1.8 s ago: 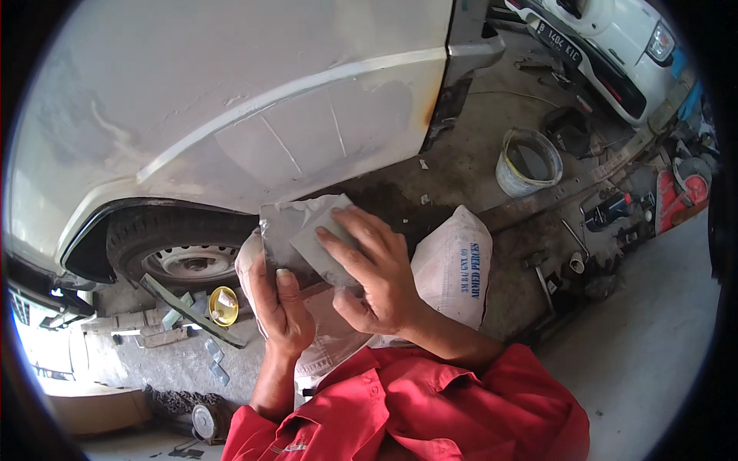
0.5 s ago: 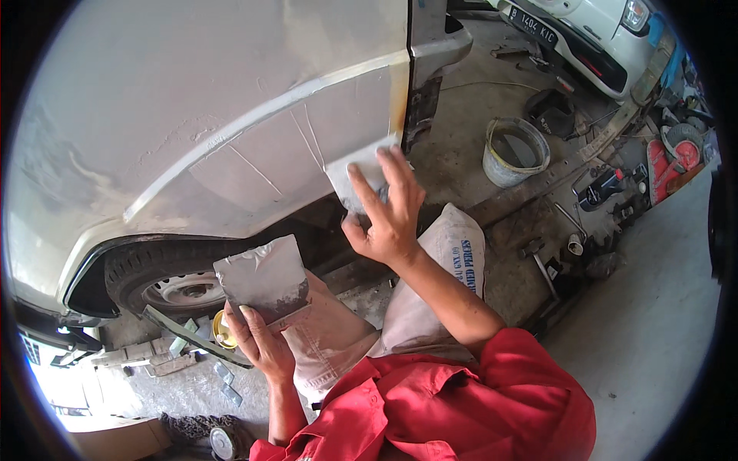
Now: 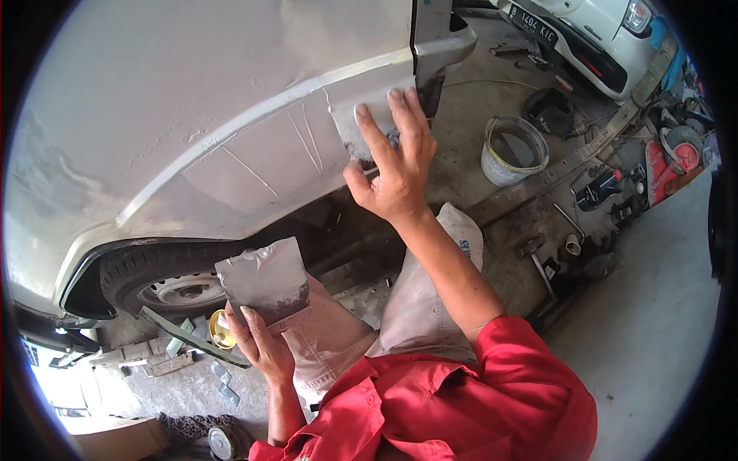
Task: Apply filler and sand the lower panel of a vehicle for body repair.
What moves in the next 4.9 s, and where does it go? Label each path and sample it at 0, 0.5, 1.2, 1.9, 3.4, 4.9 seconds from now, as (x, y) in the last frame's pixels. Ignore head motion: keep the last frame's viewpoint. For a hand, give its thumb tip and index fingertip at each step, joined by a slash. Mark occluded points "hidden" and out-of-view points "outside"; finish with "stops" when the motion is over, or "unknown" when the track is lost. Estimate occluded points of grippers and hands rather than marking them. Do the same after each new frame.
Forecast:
wide filler-covered putty blade with handle strip: (265, 285) (267, 286) (268, 288) (273, 291) (303, 281) (292, 302)
gray square filler spreader: (371, 115) (371, 184) (378, 178) (374, 152) (349, 251) (337, 186)
left hand: (256, 318)/(236, 300) (257, 320)/(234, 299) (254, 321)/(237, 300) (256, 321)/(242, 301) (271, 298)/(267, 274) (282, 318)/(275, 300)
right hand: (360, 160)/(362, 109) (361, 203)/(362, 175) (364, 200)/(367, 172) (361, 182)/(361, 143) (372, 263)/(336, 250) (327, 213)/(317, 181)

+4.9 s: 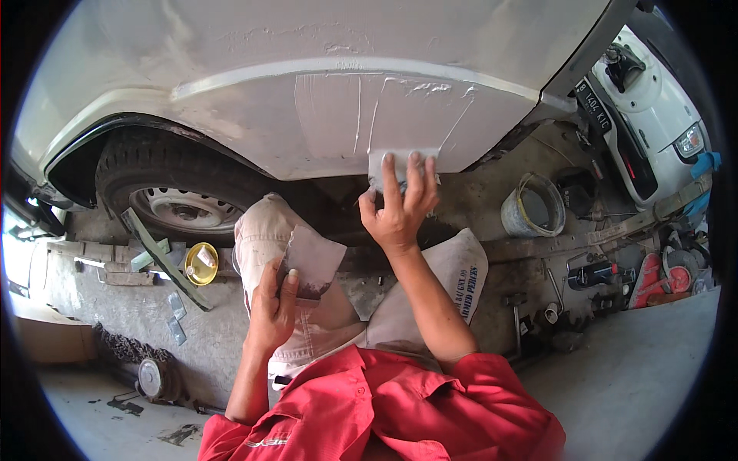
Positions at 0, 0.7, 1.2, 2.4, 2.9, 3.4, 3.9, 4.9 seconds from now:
wide filler-covered putty blade with handle strip: (310, 264) (290, 265) (267, 259) (259, 266) (281, 266) (312, 261) (369, 257) (353, 288)
gray square filler spreader: (402, 171) (349, 112) (357, 185) (368, 187) (415, 187) (430, 201) (415, 239) (443, 199)
left hand: (293, 276)/(292, 256) (272, 277)/(273, 257) (244, 271)/(244, 248) (235, 277)/(236, 257) (256, 275)/(255, 254) (281, 268)/(280, 244) (341, 255)/(345, 234) (341, 302)/(339, 285)
right hand: (378, 191)/(388, 158) (315, 154)/(323, 94) (338, 201)/(341, 176) (344, 204)/(351, 179) (393, 193)/(411, 175) (404, 214)/(422, 192) (435, 273)/(408, 241) (421, 227)/(438, 188)

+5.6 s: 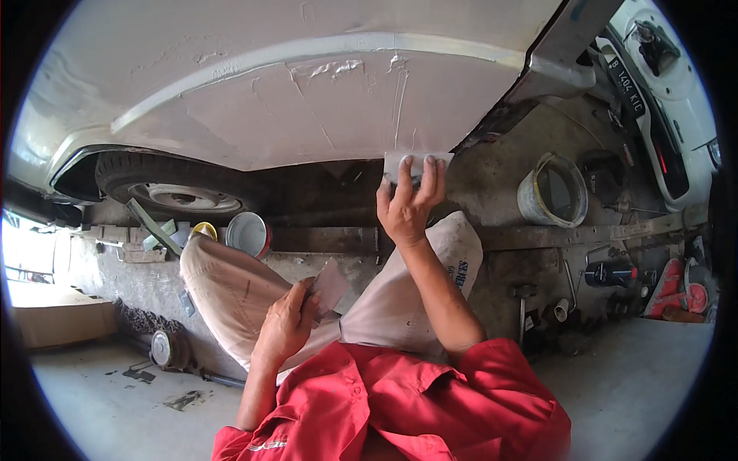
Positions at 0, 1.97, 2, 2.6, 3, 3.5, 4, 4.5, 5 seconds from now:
wide filler-covered putty blade with handle strip: (329, 287) (235, 298) (240, 301) (238, 307) (235, 292) (261, 245) (288, 235) (315, 241) (309, 240)
gray square filler spreader: (416, 168) (313, 267) (312, 273) (308, 243) (285, 224) (286, 190) (298, 202) hidden hidden
left hand: (314, 301)/(312, 285) (209, 302)/(207, 279) (213, 304)/(212, 282) (238, 299)/(241, 282) (220, 287)/(226, 280) (172, 301)/(186, 299) (184, 312)/(195, 313) (189, 312)/(202, 316) (169, 244)/(173, 251)
right hand: (388, 185)/(408, 161) (328, 255)/(314, 249) (320, 253)/(307, 249) (320, 249)/(320, 243) (305, 263)/(303, 237) (306, 219)/(308, 197) (323, 208)/(315, 194) (361, 227)/(357, 212) (356, 227)/(353, 213)

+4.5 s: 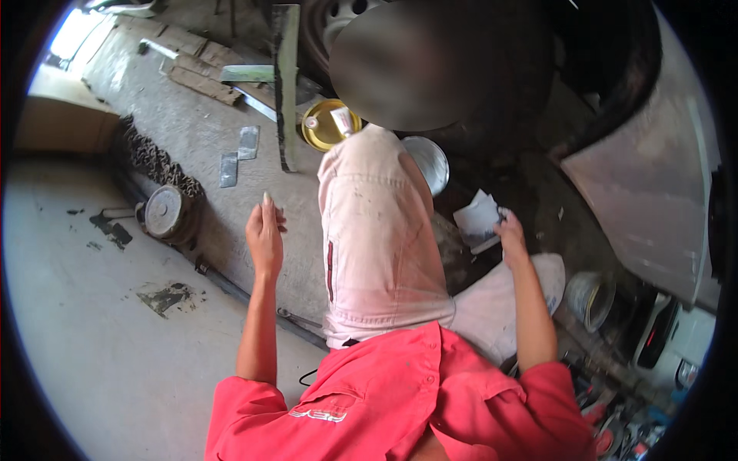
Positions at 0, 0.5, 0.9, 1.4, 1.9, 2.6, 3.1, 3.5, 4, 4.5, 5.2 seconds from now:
short green-stained strip: (250, 74) (250, 74) (252, 71) (225, 80) (260, 119) (323, 112) stops
long tapered dark spreading blade: hidden hidden (257, 60) (257, 60) (257, 60) (257, 60) (257, 60) (255, 69) (184, 81) (186, 229) (270, 200)
left hand: (267, 199)/(279, 210) (260, 86)/(253, 96) (273, 69)/(245, 94) (223, 79)/(212, 89) (259, 137)/(256, 128) (320, 121)/(314, 118) (280, 77)/(266, 94) (282, 68)/(273, 83) (184, 82)/(187, 91) (260, 160)/(268, 154) (295, 183)/(296, 175)
right hand: (493, 226)/(494, 209) (486, 222)/(488, 207) (488, 226)/(494, 209) (493, 237)/(498, 219) (497, 239)/(503, 229) (489, 241)/(492, 241) (490, 247)/(486, 246) (488, 251)/(486, 251) (484, 239)/(481, 230) (385, 257)/(386, 203) (403, 205)/(386, 191)

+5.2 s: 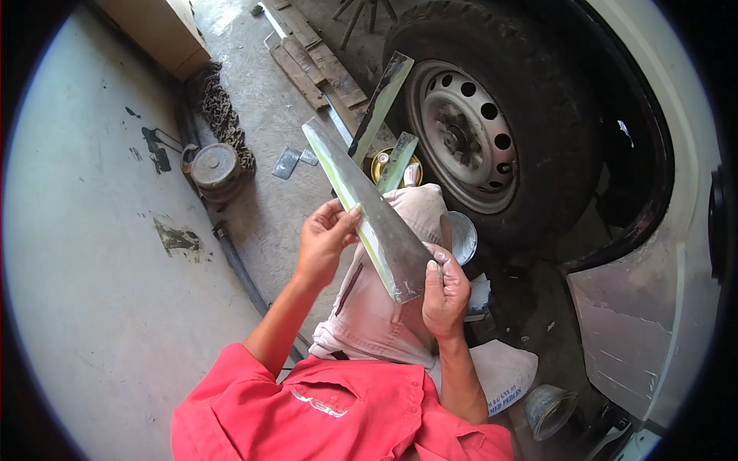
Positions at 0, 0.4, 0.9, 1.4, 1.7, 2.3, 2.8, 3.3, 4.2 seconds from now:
long tapered dark spreading blade: (371, 216) (378, 251) (378, 244) (384, 248) (387, 249) (438, 281) (433, 370) (402, 397) (521, 417)
small metal scraper plate: (286, 163) (286, 163) (288, 161) (288, 160) (303, 185) (393, 268) (391, 280) (402, 276) (438, 348)
left hand: (355, 208)/(356, 202) (295, 157)/(299, 163) (290, 173)/(276, 170) (289, 171)/(275, 170) (298, 195)/(300, 188) (394, 299)/(378, 232) (389, 314)/(379, 218) (414, 287)/(400, 202) (437, 350)/(440, 272)
right hand: (433, 264)/(425, 247) (447, 294)/(439, 280) (425, 319)/(434, 301) (416, 333)/(420, 311) (407, 332)/(408, 307) (399, 264)/(405, 217) (398, 301)/(407, 255) (396, 340)/(410, 303) (455, 337)/(478, 293)

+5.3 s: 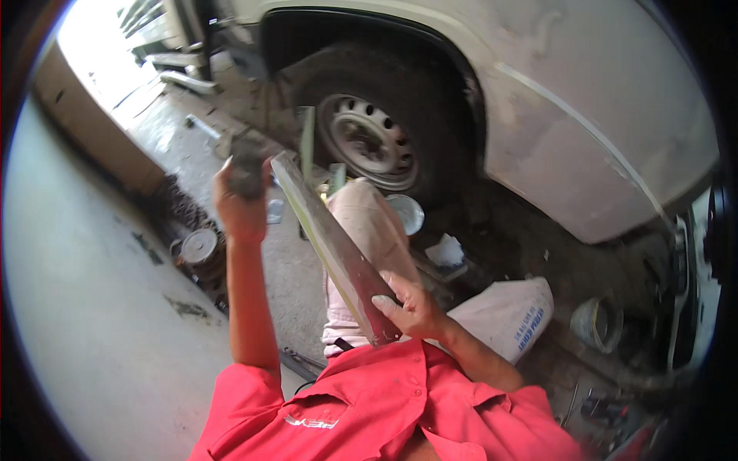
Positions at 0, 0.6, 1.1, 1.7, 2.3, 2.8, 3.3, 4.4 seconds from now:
long tapered dark spreading blade: (337, 251) (462, 218) (571, 187) (598, 167) (594, 171) (571, 188) (551, 202) (573, 187)
small metal scraper plate: (247, 167) (296, 281) hidden hidden hidden hidden hidden hidden
left hand: (255, 172)/(249, 160) (291, 272)/(281, 276) (492, 195)/(501, 156) (555, 145)/(576, 137) (548, 147)/(571, 138) (526, 170)/(545, 160) (509, 185)/(525, 177) (519, 163)/(545, 155)
right hand: (376, 303)/(367, 274) (522, 271)/(519, 241) (616, 248)/(620, 217) (624, 223)/(632, 191) (617, 222)/(625, 191) (597, 232)/(601, 205) (575, 235)/(577, 215) (596, 236)/(605, 204)

